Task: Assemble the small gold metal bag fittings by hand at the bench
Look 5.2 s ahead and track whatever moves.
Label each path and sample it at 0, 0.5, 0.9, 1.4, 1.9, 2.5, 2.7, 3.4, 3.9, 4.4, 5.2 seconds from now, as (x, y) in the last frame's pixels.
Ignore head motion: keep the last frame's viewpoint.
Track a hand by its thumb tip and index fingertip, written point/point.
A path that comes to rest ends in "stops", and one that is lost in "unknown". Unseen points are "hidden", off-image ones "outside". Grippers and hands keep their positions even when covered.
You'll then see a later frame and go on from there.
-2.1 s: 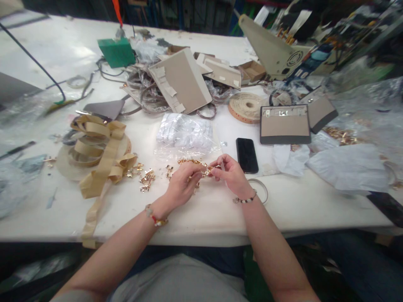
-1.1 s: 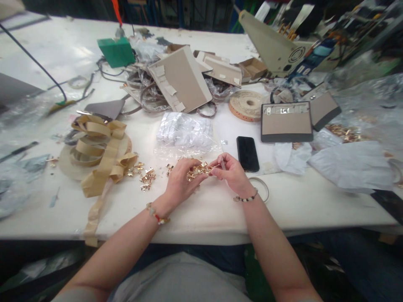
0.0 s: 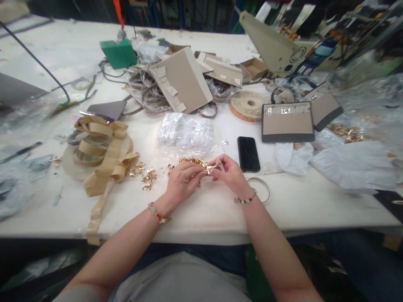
small gold metal fitting: (208, 169) (209, 169) (208, 167) (207, 172) (210, 174) (140, 164) hidden hidden hidden hidden hidden
left hand: (205, 172)/(206, 172) (195, 166)/(188, 173) (208, 175)/(208, 173) (205, 173)/(209, 164) (209, 180)/(212, 179) (142, 164)/(138, 148) (149, 162)/(144, 151) (206, 177)/(207, 170) (196, 170)/(202, 170) (198, 176)/(201, 164) (200, 172)/(200, 165)
right hand: (209, 170)/(218, 167) (212, 168)/(205, 165) (207, 176)/(202, 159) (208, 174)/(206, 179) (207, 175)/(209, 183) (207, 170)/(208, 173) (207, 169)/(208, 172) (205, 174)/(214, 170) (204, 177)/(214, 173) stops

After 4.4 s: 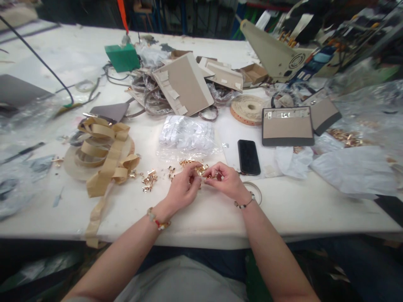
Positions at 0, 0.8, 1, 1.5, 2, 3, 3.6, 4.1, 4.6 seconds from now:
left hand: (198, 179)/(202, 166) (201, 175)/(201, 168) (200, 175)/(200, 169) (205, 178)/(202, 177) (205, 182)/(204, 178) (186, 165)/(187, 171) (192, 169)/(193, 167) (206, 178)/(208, 179) (205, 178)/(209, 175)
right hand: (204, 180)/(215, 178) (205, 178)/(217, 177) (206, 177)/(217, 177) (206, 178)/(217, 177) (207, 183)/(212, 181) (214, 172)/(213, 175) (212, 174)/(205, 164) (209, 180)/(202, 165) (210, 178)/(206, 183)

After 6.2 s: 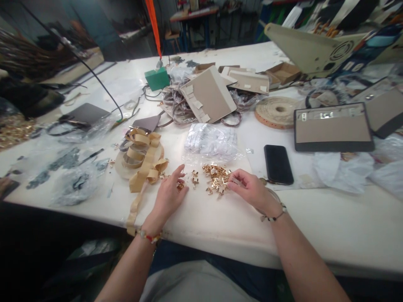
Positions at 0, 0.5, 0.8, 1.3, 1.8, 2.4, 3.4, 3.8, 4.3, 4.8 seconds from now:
small gold metal fitting: hidden (174, 182) (219, 181) (236, 179) (233, 182) (231, 182) (229, 184) (228, 183) (233, 177) (231, 180)
left hand: (185, 186)/(184, 166) (183, 178)/(176, 163) (215, 187)/(214, 167) (234, 188)/(239, 176) (231, 188)/(227, 168) (229, 187)/(233, 174) (228, 189)/(234, 177) (228, 186)/(229, 172) (222, 179)/(230, 175) (227, 186)/(231, 169)
right hand: (227, 183)/(231, 184) (228, 184)/(231, 184) (227, 183)/(231, 183) (230, 189)/(237, 183) (229, 190)/(243, 186) (232, 183)/(241, 184) (231, 187)/(243, 183) (231, 188)/(245, 183) (236, 179)/(251, 178) (235, 179)/(249, 179)

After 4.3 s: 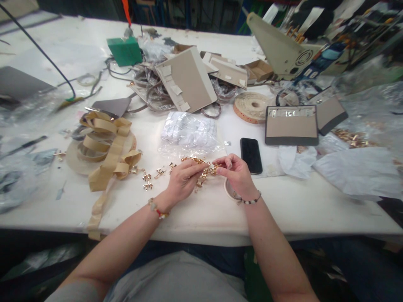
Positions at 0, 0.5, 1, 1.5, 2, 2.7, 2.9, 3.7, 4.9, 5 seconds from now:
left hand: (201, 170)/(209, 166) (206, 178)/(211, 160) (206, 177)/(211, 162) (207, 175)/(203, 174) (210, 176)/(207, 173) (209, 174)/(209, 173) stops
right hand: (216, 170)/(229, 168) (214, 170)/(227, 170) (213, 171)/(226, 170) (215, 171)/(228, 169) (214, 172)/(228, 169) (211, 174)/(225, 171) (210, 175)/(223, 172) (209, 178)/(220, 173) (211, 170)/(220, 171) (210, 173)/(220, 171)

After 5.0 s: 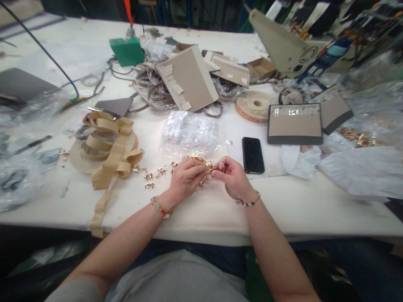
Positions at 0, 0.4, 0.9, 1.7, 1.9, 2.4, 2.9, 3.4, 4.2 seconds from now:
left hand: (208, 172)/(210, 170) (210, 172)/(205, 168) (210, 173)/(206, 173) (194, 160)/(195, 162) (193, 158)/(189, 170) (222, 178)/(221, 171) (203, 167)/(204, 168) (208, 172)/(211, 169) (176, 175)/(175, 169)
right hand: (211, 172)/(221, 171) (212, 174)/(225, 171) (210, 176)/(223, 174) (209, 175)/(215, 167) (209, 174)/(214, 165) (213, 177)/(207, 158) (209, 175)/(208, 172) (211, 174)/(205, 173) (213, 167)/(212, 171)

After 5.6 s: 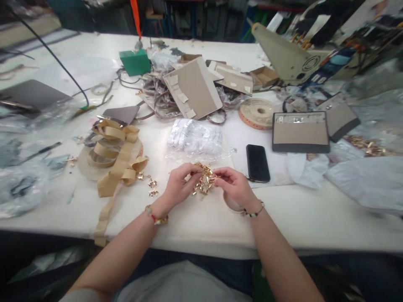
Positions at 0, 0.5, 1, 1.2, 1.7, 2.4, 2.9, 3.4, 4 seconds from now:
small gold metal fitting: (203, 174) (211, 177) stops
left hand: (200, 173)/(202, 174) (204, 178)/(206, 167) (206, 179)/(207, 174) (206, 177)/(206, 171) (208, 178)/(207, 177) (210, 181)/(211, 176) (211, 181)/(210, 183) (212, 182)/(211, 174) (211, 181)/(212, 177)
right hand: (213, 179)/(212, 173) (214, 181)/(213, 174) (213, 182)/(211, 174) (213, 182)/(211, 175) (214, 181)/(214, 175) (214, 183)/(212, 179) (213, 185)/(209, 182) (213, 182)/(212, 175) (213, 183)/(211, 174)

